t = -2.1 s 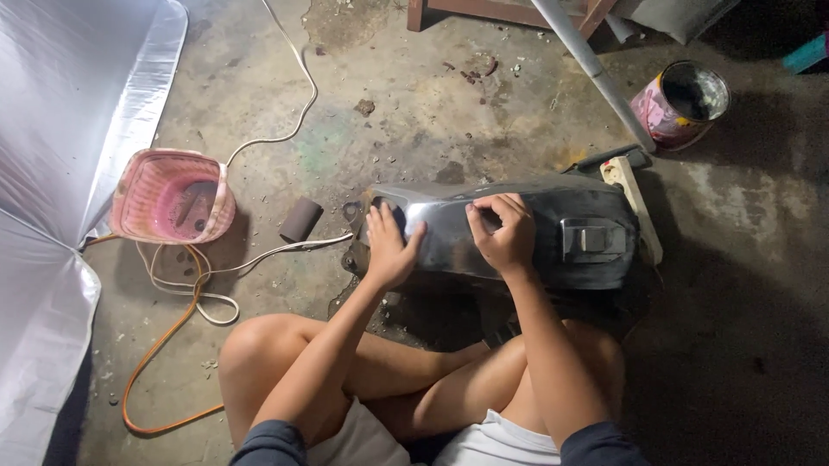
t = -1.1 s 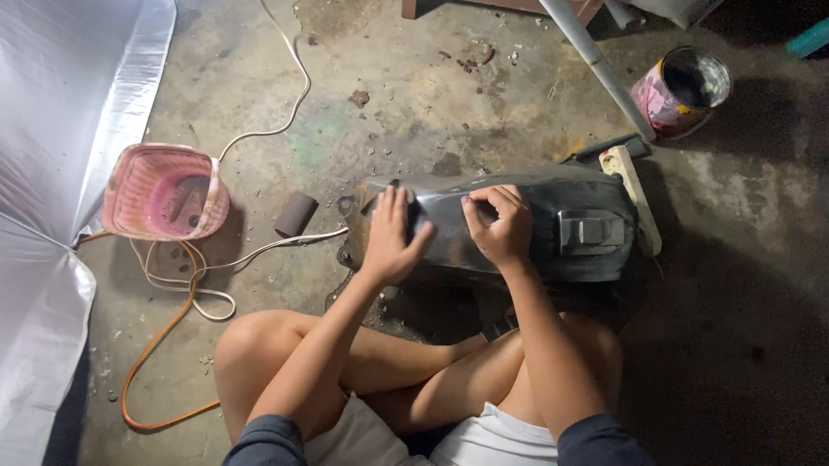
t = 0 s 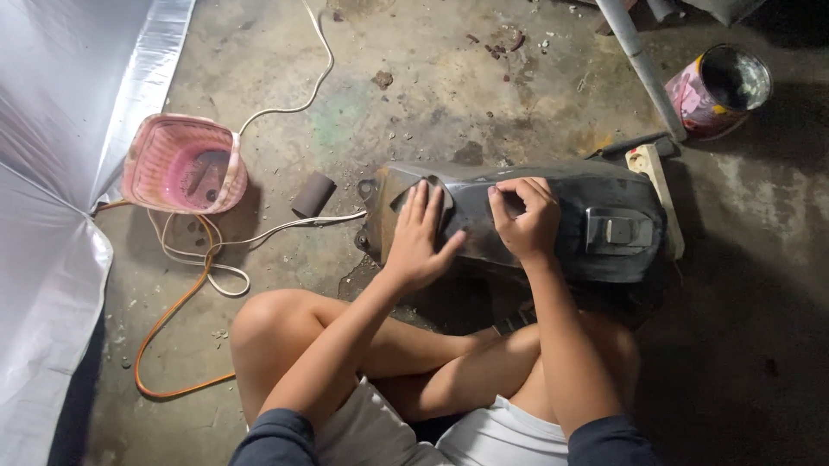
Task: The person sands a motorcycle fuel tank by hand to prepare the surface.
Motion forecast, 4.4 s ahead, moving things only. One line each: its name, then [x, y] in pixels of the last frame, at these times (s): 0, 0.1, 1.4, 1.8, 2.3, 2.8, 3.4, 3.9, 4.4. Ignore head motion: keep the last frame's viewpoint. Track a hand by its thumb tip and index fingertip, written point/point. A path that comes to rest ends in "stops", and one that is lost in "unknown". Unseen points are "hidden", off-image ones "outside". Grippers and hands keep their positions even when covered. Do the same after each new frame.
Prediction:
dark folded sandpaper piece: [422, 199] [400, 194] [412, 228] [417, 232] [417, 232] [400, 229] [400, 218] [415, 224] [401, 220]
left hand: [467, 237]/[440, 185] [439, 217]/[411, 178] [451, 241]/[408, 211] [458, 256]/[414, 216] [455, 250]/[412, 211] [439, 245]/[395, 212] [444, 234]/[394, 201] [462, 245]/[411, 214] [440, 224]/[394, 204]
right hand: [494, 188]/[498, 195] [494, 188]/[497, 195] [487, 221]/[491, 222] [501, 209]/[507, 210] [504, 201]/[508, 204] [502, 189]/[510, 187] stops

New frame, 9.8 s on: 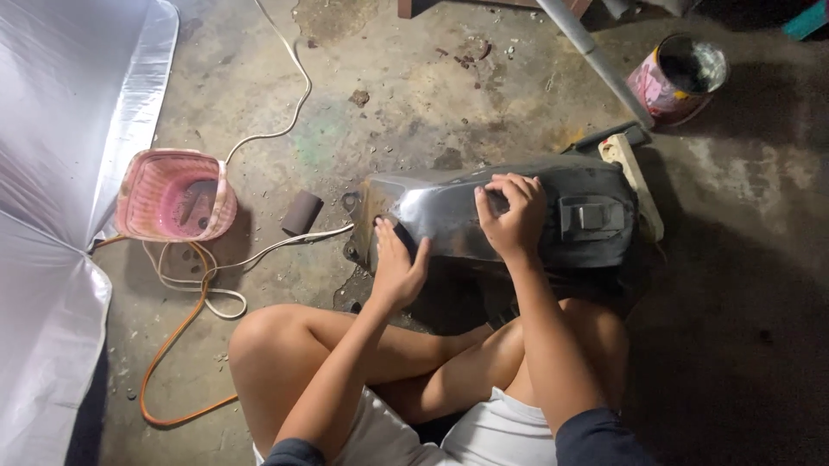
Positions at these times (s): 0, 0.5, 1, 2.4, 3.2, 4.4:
dark folded sandpaper piece: [395, 236] [390, 231] [397, 236] [391, 230] [393, 229] [395, 216]
left hand: [429, 238]/[386, 222] [419, 225]/[383, 219] [428, 237]/[389, 224] [422, 226]/[384, 216] [427, 226]/[385, 213] [431, 232]/[389, 198]

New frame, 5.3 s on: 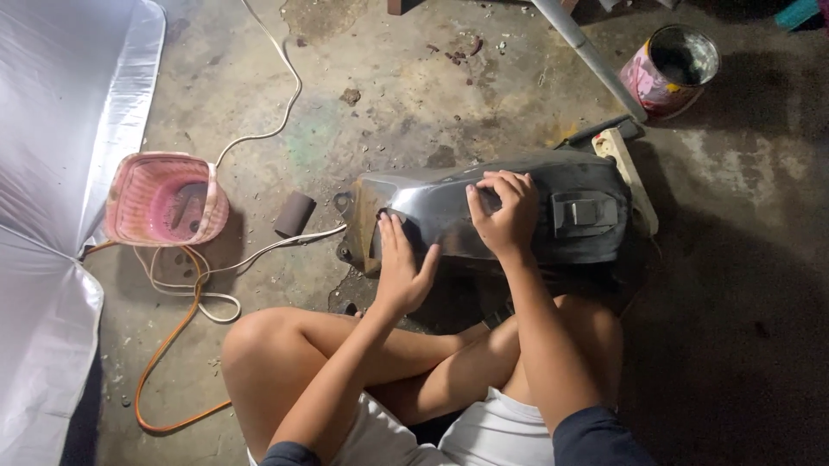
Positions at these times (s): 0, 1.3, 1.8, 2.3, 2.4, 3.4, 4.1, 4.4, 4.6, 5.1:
dark folded sandpaper piece: [399, 229] [390, 208] [376, 209] [381, 195] [386, 196] [391, 198] [389, 199] [388, 197] [376, 193] [388, 200]
left hand: [440, 246]/[393, 216] [430, 230]/[398, 193] [400, 219]/[382, 197] [406, 206]/[388, 176] [418, 218]/[398, 177] [420, 225]/[403, 180] [419, 216]/[399, 178] [417, 211]/[396, 176] [399, 200]/[380, 173] [423, 223]/[399, 179]

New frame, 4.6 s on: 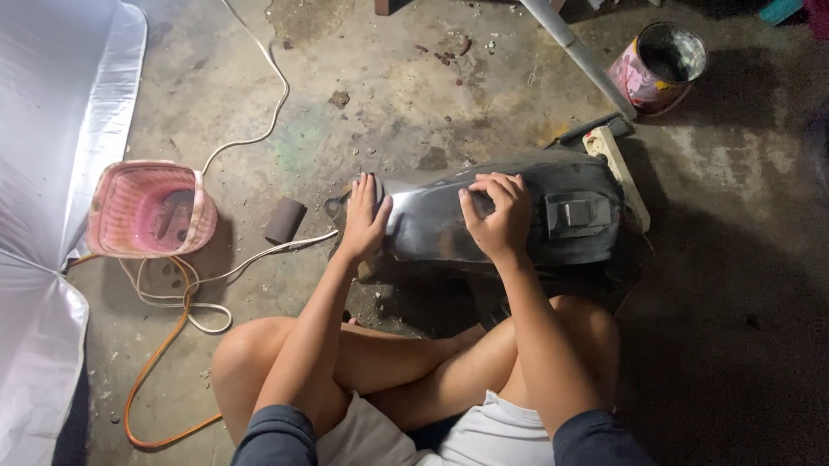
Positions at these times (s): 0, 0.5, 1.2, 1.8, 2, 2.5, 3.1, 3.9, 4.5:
dark folded sandpaper piece: [368, 194] [381, 201] [382, 202] [375, 203] [369, 200] [380, 201] [368, 198] [379, 208] [373, 205]
left hand: [392, 200]/[371, 174] [416, 224]/[391, 180] [417, 225]/[395, 180] [413, 222]/[385, 179] [398, 209]/[376, 176] [419, 222]/[392, 176] [401, 204]/[374, 173] [420, 224]/[384, 185] [409, 212]/[371, 185]

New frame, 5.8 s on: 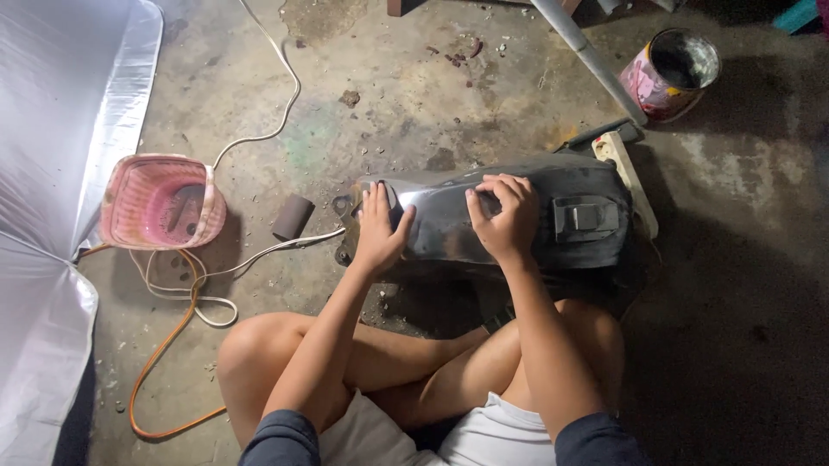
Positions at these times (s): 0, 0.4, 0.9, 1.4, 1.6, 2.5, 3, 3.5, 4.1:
left hand: [414, 209]/[381, 183] [420, 216]/[379, 190] [425, 225]/[381, 196] [441, 235]/[392, 196] [425, 216]/[385, 185] [410, 206]/[396, 171] [412, 214]/[390, 173] [416, 224]/[387, 181] [414, 223]/[390, 183]

